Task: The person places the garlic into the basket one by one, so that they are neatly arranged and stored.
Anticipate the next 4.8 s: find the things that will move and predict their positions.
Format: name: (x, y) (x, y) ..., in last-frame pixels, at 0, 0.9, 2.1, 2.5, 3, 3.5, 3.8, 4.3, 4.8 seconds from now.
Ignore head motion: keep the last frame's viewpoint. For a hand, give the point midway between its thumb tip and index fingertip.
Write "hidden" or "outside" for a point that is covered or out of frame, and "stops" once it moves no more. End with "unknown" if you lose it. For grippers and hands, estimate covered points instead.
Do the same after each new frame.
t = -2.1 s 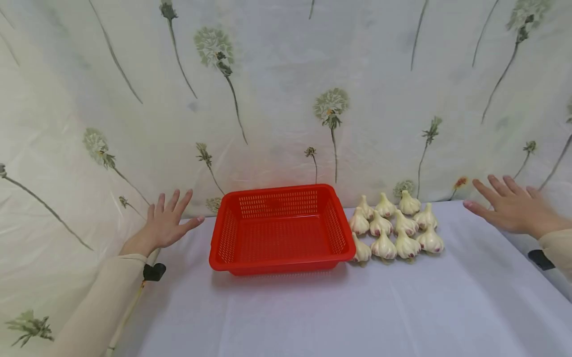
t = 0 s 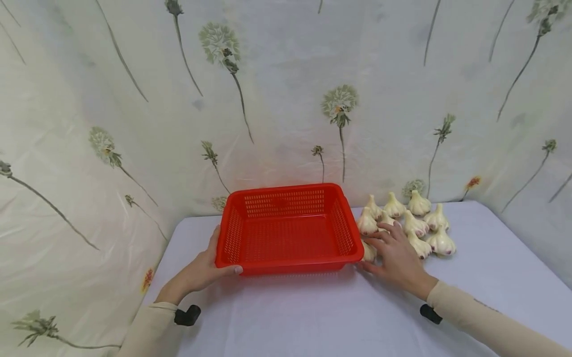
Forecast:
white garlic bulb: (368, 252) (374, 244) (358, 209) (347, 204) (320, 191) (299, 193) (293, 192) (285, 195) (274, 198)
right hand: (370, 250) (381, 243) (366, 208) (356, 202) (331, 192) (311, 192) (305, 192) (297, 193) (287, 197)

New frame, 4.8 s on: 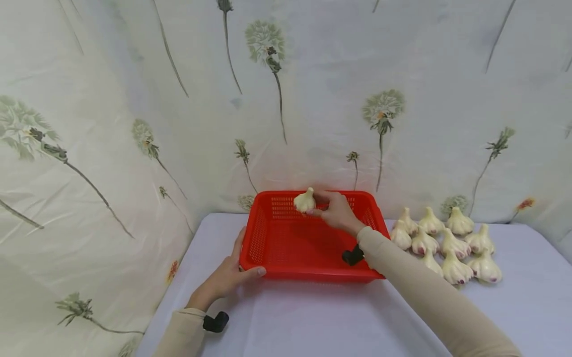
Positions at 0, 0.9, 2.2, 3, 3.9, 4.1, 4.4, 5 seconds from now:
white garlic bulb: (305, 202) (283, 212) (277, 220) stops
right hand: (316, 201) (295, 209) (290, 218) (288, 219) (309, 210) (324, 201) (353, 201) (411, 231)

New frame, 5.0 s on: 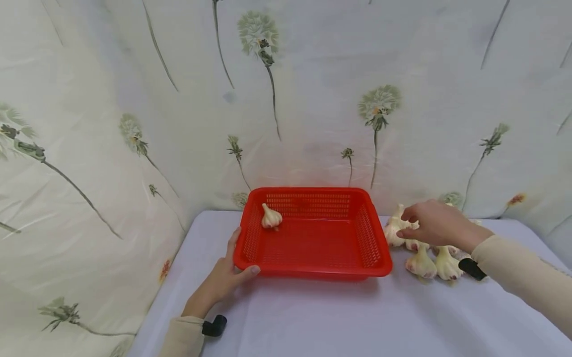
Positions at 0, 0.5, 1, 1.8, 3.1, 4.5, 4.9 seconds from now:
white garlic bulb: (421, 264) (421, 264) (418, 263) (415, 262) (415, 256) (370, 208) (348, 201)
right hand: (405, 228) (429, 256) (425, 266) (422, 265) (424, 262) (383, 218) (360, 212)

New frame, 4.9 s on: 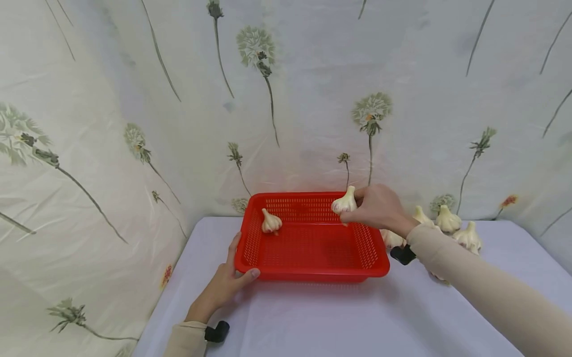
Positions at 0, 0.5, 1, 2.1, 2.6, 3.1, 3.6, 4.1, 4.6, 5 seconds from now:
white garlic bulb: (345, 203) (326, 204) (310, 207) (294, 217) (293, 219) stops
right hand: (356, 214) (336, 212) (320, 213) (306, 221) (306, 224) (306, 225) (305, 222) (303, 222) (310, 213) (336, 207)

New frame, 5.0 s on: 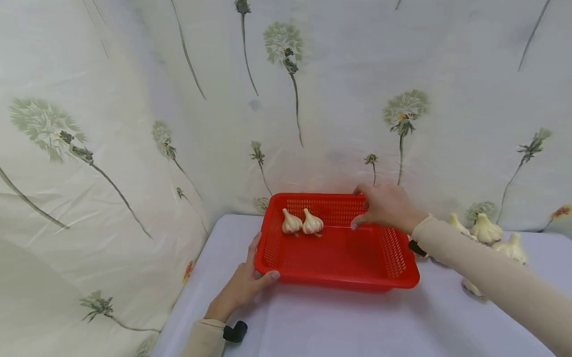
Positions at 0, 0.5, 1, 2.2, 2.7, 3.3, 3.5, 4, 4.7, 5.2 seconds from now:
white garlic bulb: (474, 286) (474, 286) (474, 286) (483, 280) (478, 284) (478, 285) (479, 285) (480, 273) (435, 232) (393, 211)
right hand: (361, 210) (403, 216) (473, 245) (485, 279) (485, 281) (487, 280) (487, 280) (489, 271) (445, 231) (407, 211)

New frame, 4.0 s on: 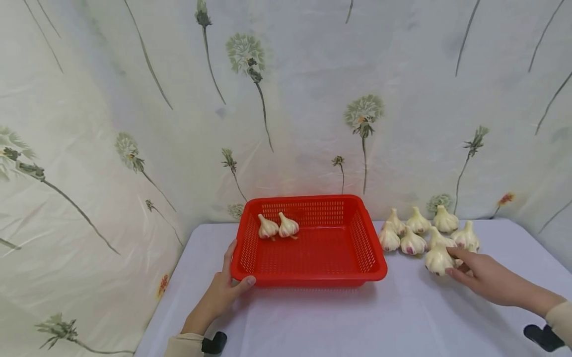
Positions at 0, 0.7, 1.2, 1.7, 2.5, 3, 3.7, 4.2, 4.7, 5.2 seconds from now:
white garlic bulb: (439, 260) (397, 225) (360, 208) (340, 201) (315, 210) (307, 219) (306, 225) stops
right hand: (447, 258) (407, 223) (373, 208) (350, 202) (326, 209) (319, 221) (316, 226) (316, 227) (314, 225) (318, 219)

